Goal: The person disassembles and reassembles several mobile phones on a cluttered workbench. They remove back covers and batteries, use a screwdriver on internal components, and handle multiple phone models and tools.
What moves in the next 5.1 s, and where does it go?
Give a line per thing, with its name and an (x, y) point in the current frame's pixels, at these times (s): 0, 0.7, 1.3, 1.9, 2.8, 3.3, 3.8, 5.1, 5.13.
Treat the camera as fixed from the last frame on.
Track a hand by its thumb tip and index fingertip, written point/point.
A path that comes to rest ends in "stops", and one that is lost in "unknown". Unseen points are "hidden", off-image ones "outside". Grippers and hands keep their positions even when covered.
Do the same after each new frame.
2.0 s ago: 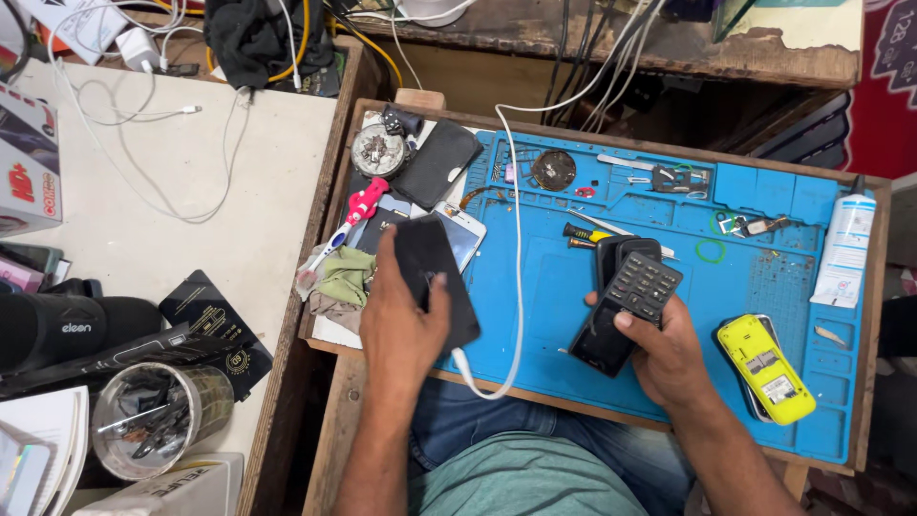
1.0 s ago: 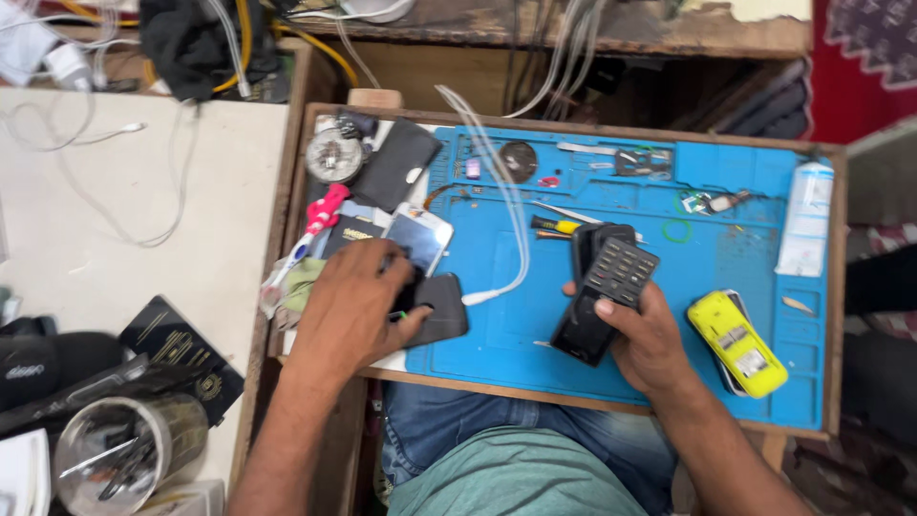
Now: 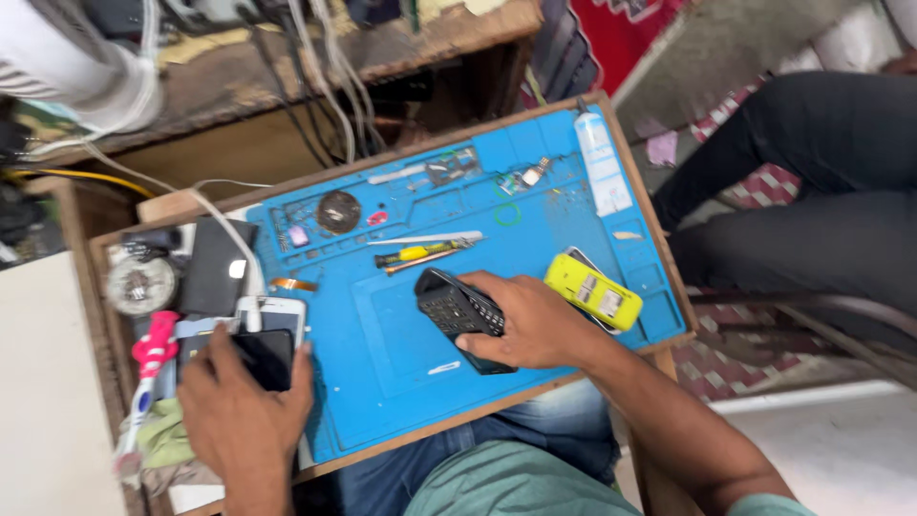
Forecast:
black smartphone: (251, 365) (239, 401) (224, 424) stops
black keypad phone with open back: (466, 322) (469, 294) (467, 311) (467, 311) (461, 307) (456, 313) (441, 341) (441, 349) (444, 351)
black Samsung keypad phone: (434, 284) (398, 281) (400, 290) stops
black keypad phone with colour screen: hidden (425, 318) (473, 320) stops
yellow phone with open back: (593, 292) (593, 292) (580, 286) (592, 241) stops
white charging cable: (222, 222) (232, 246) (217, 238) stops
left hand: (305, 351)/(215, 329) (284, 385)/(216, 341) (316, 368)/(231, 329) (439, 371)/(444, 359) (361, 336)/(355, 330) (321, 312)/(317, 287) (320, 307)/(318, 291) (409, 355)/(386, 319) (417, 357)/(393, 321)
right hand: (467, 348)/(460, 288) (470, 301)/(466, 242) (555, 311)/(564, 245) (579, 263)/(609, 218) (463, 346)/(477, 258) (477, 337)/(469, 287) (456, 374)/(453, 340) (461, 342)/(455, 315) (460, 341)/(455, 321)

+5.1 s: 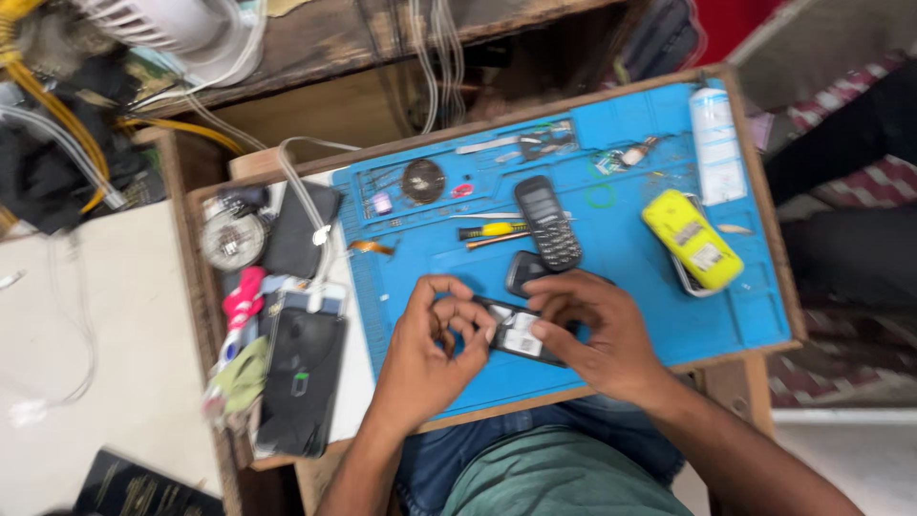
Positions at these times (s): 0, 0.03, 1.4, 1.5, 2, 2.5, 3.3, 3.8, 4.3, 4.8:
black keypad phone with open back: (519, 331) (521, 333) (464, 321) (454, 307) (443, 261) (432, 273) stops
black Samsung keypad phone: (547, 222) (547, 222) (556, 221) (577, 216) (597, 256) (474, 319) stops
black keypad phone with colour screen: (530, 275) (530, 275) (530, 275) (530, 275) (530, 275) (557, 284) (554, 279) (551, 281) (556, 240) (554, 238)
left hand: (483, 333)/(462, 295) (491, 337)/(470, 298) (470, 354)/(451, 309) (454, 341)/(430, 297) (475, 305)/(442, 264) (454, 317)/(481, 300) (468, 333)/(477, 307) (474, 331)/(479, 302) stops
right hand: (538, 326)/(534, 298) (537, 325)/(532, 304) (550, 254)/(568, 197) (576, 256)/(591, 200) (629, 287)/(607, 233) (568, 317)/(584, 284) (574, 313)/(595, 283) (567, 316)/(580, 257) (570, 274)/(554, 235) (571, 276)/(554, 230)

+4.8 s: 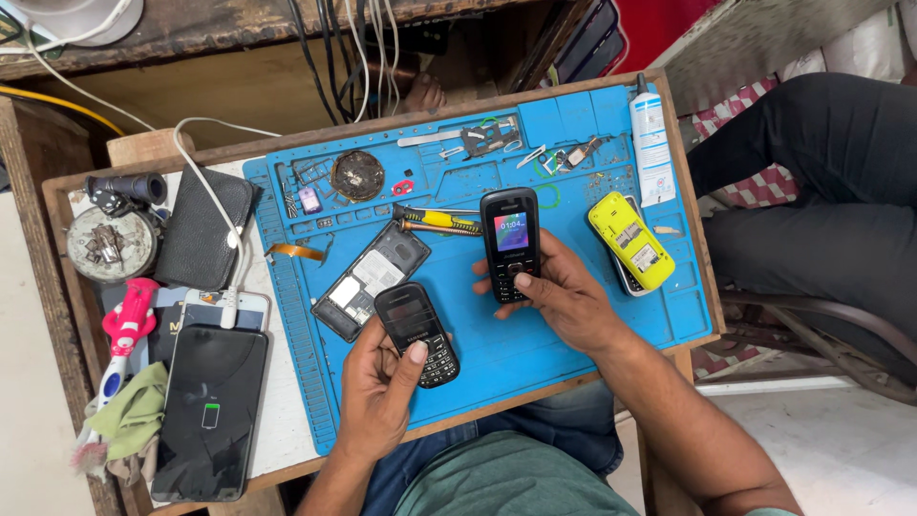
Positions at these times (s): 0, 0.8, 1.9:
black Samsung keypad phone: (417, 334) (419, 333) (372, 338)
black keypad phone with colour screen: (512, 245) (539, 245) (501, 272)
left hand: (421, 345)/(424, 309) (425, 343)/(388, 281) (376, 347)/(403, 300)
right hand: (517, 278)/(499, 230) (562, 252)/(541, 218) (509, 295)/(531, 215)

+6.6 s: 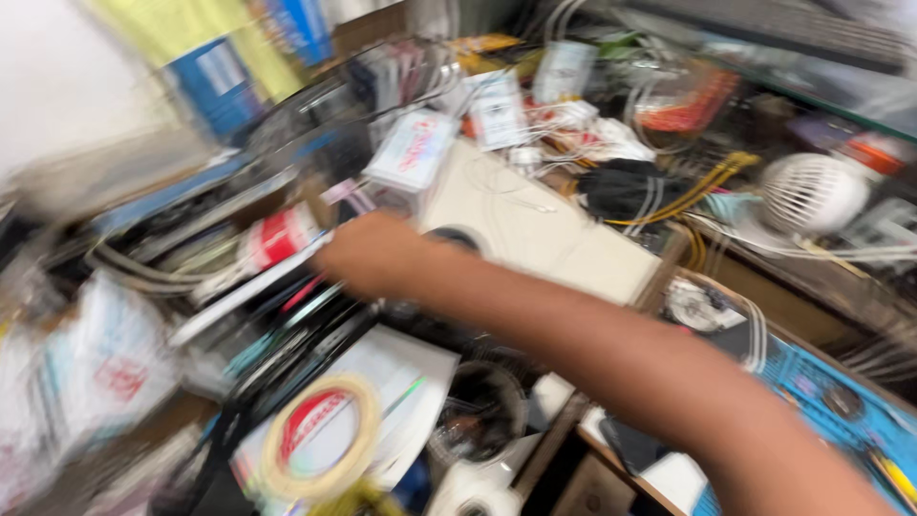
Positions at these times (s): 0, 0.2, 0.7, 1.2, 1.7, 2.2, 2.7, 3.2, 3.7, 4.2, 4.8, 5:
black Samsung keypad phone: hidden outside outside outside outside outside outside outside (832, 509) outside outside outside
left hand: outside/(759, 510) outside outside outside outside/(798, 489) outside/(832, 470) outside/(814, 467) outside/(806, 462) outside/(805, 453) outside/(826, 455) outside/(842, 466) outside/(861, 470)
right hand: (346, 280)/(339, 274) (312, 280)/(315, 281) (519, 336)/(516, 317) outside/(909, 464) outside outside outside outside outside outside outside outside

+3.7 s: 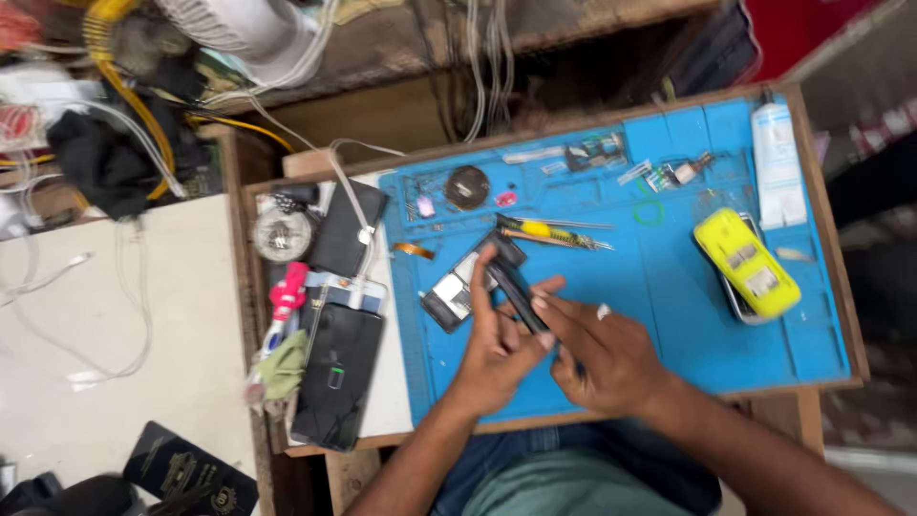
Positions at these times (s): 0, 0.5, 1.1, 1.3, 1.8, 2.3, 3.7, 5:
black Samsung keypad phone: (517, 294) (519, 305) (528, 300) (534, 311) (552, 326) (559, 319) (581, 355) (494, 316)
left hand: (546, 338)/(486, 249) (530, 354)/(489, 248) (565, 344)/(502, 249) (572, 346)/(507, 250) (572, 365)/(533, 265) (575, 369)/(538, 256) (566, 381)/(587, 305) (474, 328)/(506, 280)
right hand: (557, 338)/(545, 302) (544, 372)/(541, 318) (570, 319)/(557, 293) (566, 313)/(562, 283) (569, 310)/(568, 294) (575, 305)/(573, 290) (688, 216)/(695, 211) (625, 263)/(619, 258)

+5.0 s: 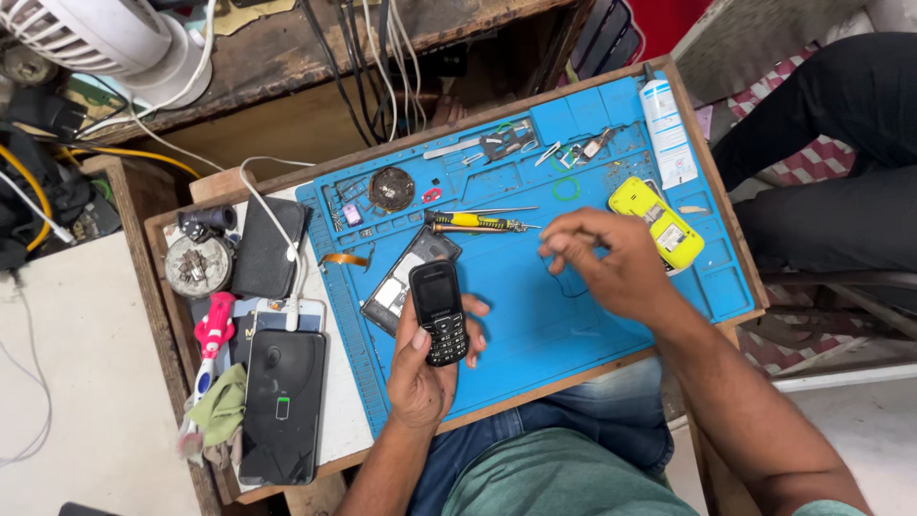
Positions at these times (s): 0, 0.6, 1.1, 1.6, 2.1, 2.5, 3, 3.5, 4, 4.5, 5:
black Samsung keypad phone: (438, 312) (446, 314) (464, 312) (480, 330) (494, 321) (499, 320) (504, 317) (506, 317) (503, 313) (500, 332) (505, 332)
yellow and black screwdriver: (464, 219) (464, 219) (464, 219) (515, 203) (485, 214) (493, 218) (497, 202) (538, 209) (521, 200) hidden hidden
metal tweezers: (496, 211) (496, 211) (496, 211) (475, 214) hidden hidden hidden hidden hidden (486, 206) hidden
left hand: (420, 328)/(445, 276) (420, 329)/(449, 266) (459, 316)/(447, 254) (475, 321)/(488, 268) (491, 320)/(502, 268) (497, 318)/(506, 266) (500, 319)/(508, 265) (501, 317)/(511, 263) (500, 319)/(509, 265) (501, 328)/(514, 278) (499, 332)/(511, 284)
right hand: (554, 240)/(548, 237) (632, 24)/outside (509, 244)/(496, 207) (536, 214)/(536, 197) (506, 225)/(502, 204) (511, 229)/(503, 203) (516, 212)/(523, 196) (557, 218)/(550, 195) (538, 217)/(536, 184) (492, 247)/(484, 226) (484, 234)/(481, 222)

